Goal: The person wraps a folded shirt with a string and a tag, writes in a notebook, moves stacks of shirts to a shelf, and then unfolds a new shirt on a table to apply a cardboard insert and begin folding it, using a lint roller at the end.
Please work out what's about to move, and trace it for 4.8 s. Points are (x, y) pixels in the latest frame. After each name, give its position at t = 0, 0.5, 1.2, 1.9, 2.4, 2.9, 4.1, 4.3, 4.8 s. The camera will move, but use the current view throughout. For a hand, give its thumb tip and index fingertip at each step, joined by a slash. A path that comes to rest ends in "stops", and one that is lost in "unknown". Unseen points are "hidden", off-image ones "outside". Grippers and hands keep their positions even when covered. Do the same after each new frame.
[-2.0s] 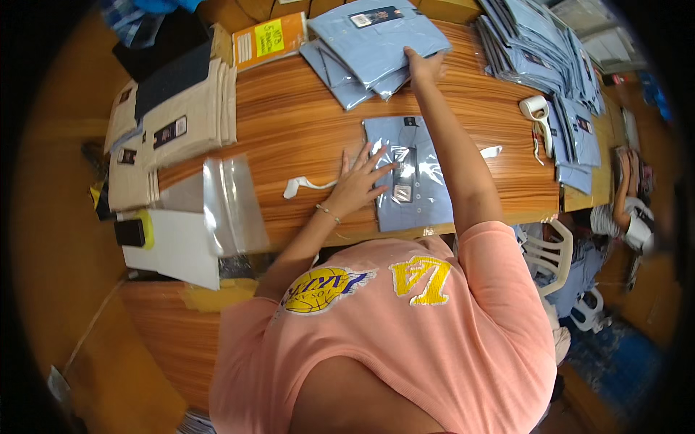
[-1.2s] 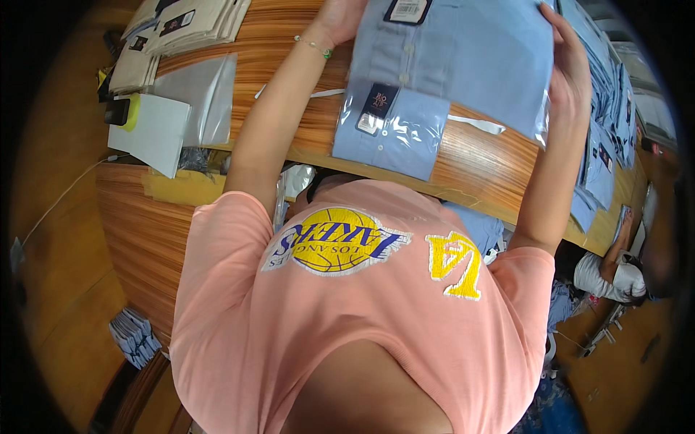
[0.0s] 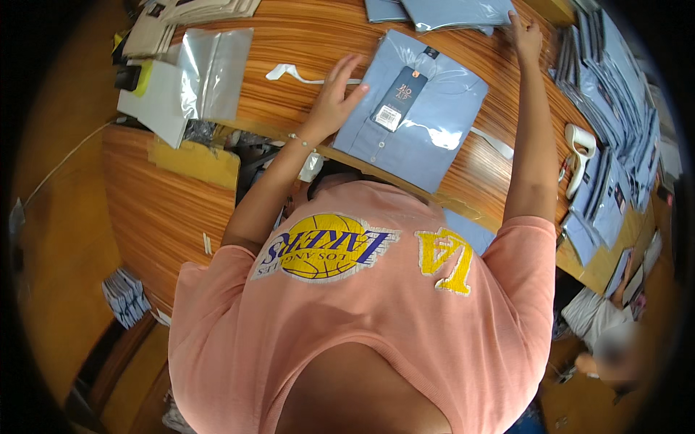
light blue shirt in plastic bag: (410, 109) (410, 115) (389, 107) (373, 56) stops
light blue shirt in plastic bag: (456, 11) (451, 11) (447, 6) outside (420, 43) (416, 106) (474, 124) (481, 120) (471, 107)
left hand: (368, 85)/(359, 58) (346, 84)/(337, 88) (284, 77)/(284, 58) (384, 58)/(372, 39) (372, 34)/(385, 25) (336, 67)/(364, 66) (369, 100)/(376, 86) (373, 94)/(372, 88) (381, 87)/(393, 78)
right hand: (510, 17)/(530, 22) (503, 9)/(506, 11) (511, 8)/outside (516, 28)/(505, 23) (510, 85)/(483, 73) (481, 148)/(487, 125) (530, 199)/(550, 164) (534, 203)/(554, 166) unknown

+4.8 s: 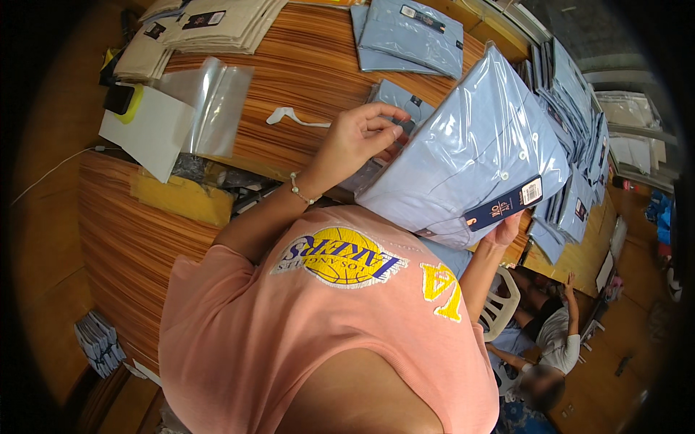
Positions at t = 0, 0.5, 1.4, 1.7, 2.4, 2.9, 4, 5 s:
light blue shirt in plastic bag: (470, 145) (461, 137) (416, 152) (386, 180) (386, 180) (386, 180) (386, 180) hidden
light blue shirt in plastic bag: (413, 35) (413, 35) (413, 35) (413, 35) (405, 78) (390, 107) (443, 76) (405, 154)
light blue shirt in plastic bag: (375, 61) (375, 61) (375, 61) (375, 61) (375, 61) (375, 61) hidden (405, 41)
left hand: (397, 129)/(404, 123) (390, 116)/(385, 118) (362, 138)/(351, 132) (393, 161)/(404, 128) (365, 55)/(383, 64) (329, 104)/(344, 88) (421, 12)/(433, 15) (361, 48)/(338, 43)

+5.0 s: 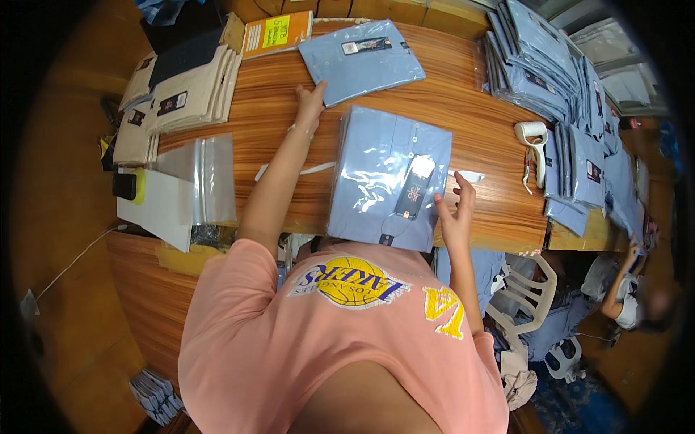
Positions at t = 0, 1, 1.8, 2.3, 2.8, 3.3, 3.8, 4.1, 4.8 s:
light blue shirt in plastic bag: (362, 60) (406, 148) (393, 176) (380, 208) (380, 208) (394, 177) (395, 175) (390, 182) (390, 165)
left hand: (323, 83)/(302, 83) (332, 104)/(350, 86) (350, 151)/(327, 128) (77, 288)/(71, 178) (89, 315)/(104, 239) (351, 202)/(326, 167) (396, 135)/(386, 126) (374, 178)/(378, 142) (370, 161)/(377, 134)
right hand: (435, 194)/(454, 172) (479, 135)/(459, 124) (441, 176)/(460, 164) (465, 384)/(433, 373) (474, 360)/(456, 344) (444, 201)/(457, 185) (421, 138)/(405, 109) (418, 187)/(397, 133) (412, 161)/(390, 124)

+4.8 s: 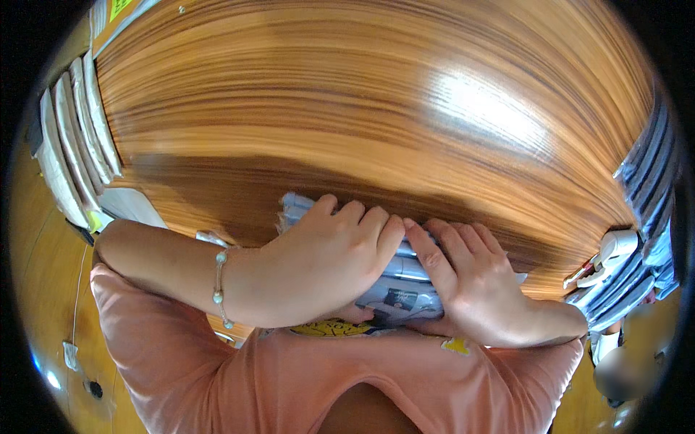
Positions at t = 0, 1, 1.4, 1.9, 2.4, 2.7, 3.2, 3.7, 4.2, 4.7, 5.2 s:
light blue shirt in plastic bag: (393, 284) (394, 277) (386, 264) (387, 253) (391, 238) (393, 234) (389, 244) (379, 258) (391, 221) (381, 298) (381, 298)
left hand: (355, 309)/(383, 230) (357, 299)/(381, 240) (370, 268)/(395, 193) (374, 272)/(395, 189) (273, 222)/(281, 163) (322, 247)/(307, 174) (300, 294)/(317, 249) (310, 292)/(304, 272) (317, 274)/(301, 243) (365, 365)/(335, 374) (400, 250)/(397, 206)
right hand: (427, 305)/(416, 223) (429, 295)/(419, 245) (432, 281)/(431, 189) (426, 274)/(426, 191) (522, 253)/(505, 213) (496, 267)/(501, 223) (446, 324)/(449, 271) (411, 311)/(439, 290) (408, 287)/(447, 262) (404, 348)/(452, 349) (409, 248)/(441, 210)

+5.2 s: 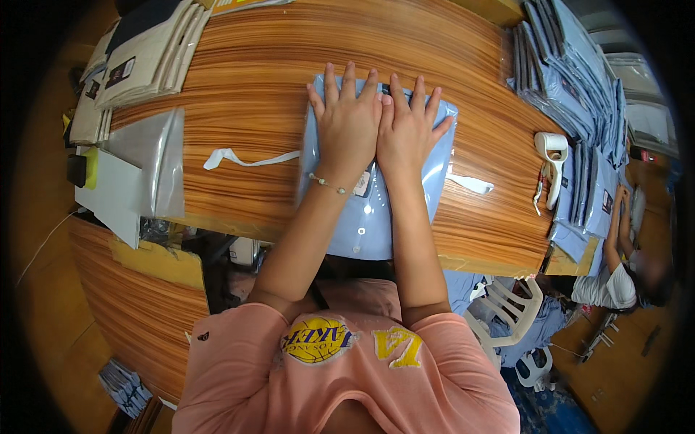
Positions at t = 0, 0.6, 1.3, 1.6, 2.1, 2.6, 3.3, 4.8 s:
white fabric string: (253, 163) (253, 163) (253, 163) (253, 163) (253, 163) (253, 163) (253, 163) (273, 152)
left hand: (381, 96)/(375, 71) (378, 99)/(372, 74) (355, 77)/(356, 60) (373, 154)/(375, 114) (373, 152)/(372, 117) (373, 113)/(349, 75) (275, 187)/(285, 169) (264, 158)/(260, 140)
right hand: (386, 98)/(396, 78) (381, 100)/(392, 80) (375, 86)/(387, 69) (382, 84)/(399, 66) (444, 127)/(439, 145) (468, 125)/(466, 130) (453, 221)/(441, 193) (468, 187)/(475, 171)

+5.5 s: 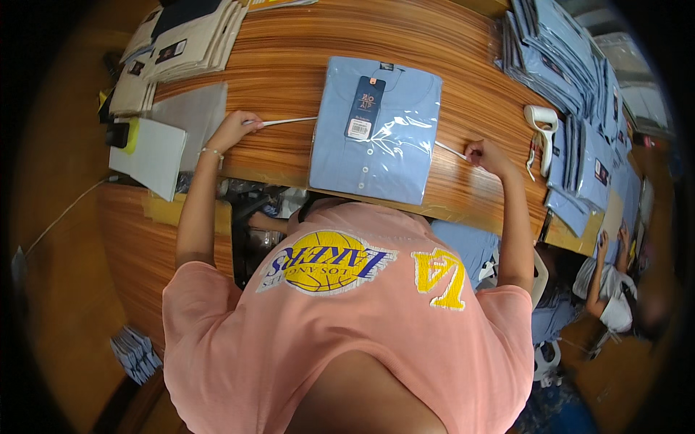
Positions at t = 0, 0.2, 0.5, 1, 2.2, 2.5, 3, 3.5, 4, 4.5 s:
white fabric string: (288, 120) (290, 124) (287, 128) (362, 128) (372, 129) (370, 132) (372, 124) stops
left hand: (262, 124)/(261, 127) (265, 127)/(264, 130) (253, 132)/(251, 139) (362, 118)/(352, 133) (395, 128)/(391, 120) (392, 128)/(393, 114) (390, 122)/(387, 120) (393, 120)/(385, 124) (391, 120)/(383, 125) (395, 124)/(386, 121)
right hand: (471, 159)/(470, 160) (477, 161)/(477, 161) (472, 162)/(474, 163) (428, 126)/(434, 131) (399, 110)/(397, 115) (394, 115)/(394, 113) (411, 147)/(413, 146) (403, 129)/(400, 119) (407, 127)/(412, 129) (424, 127)/(429, 141)

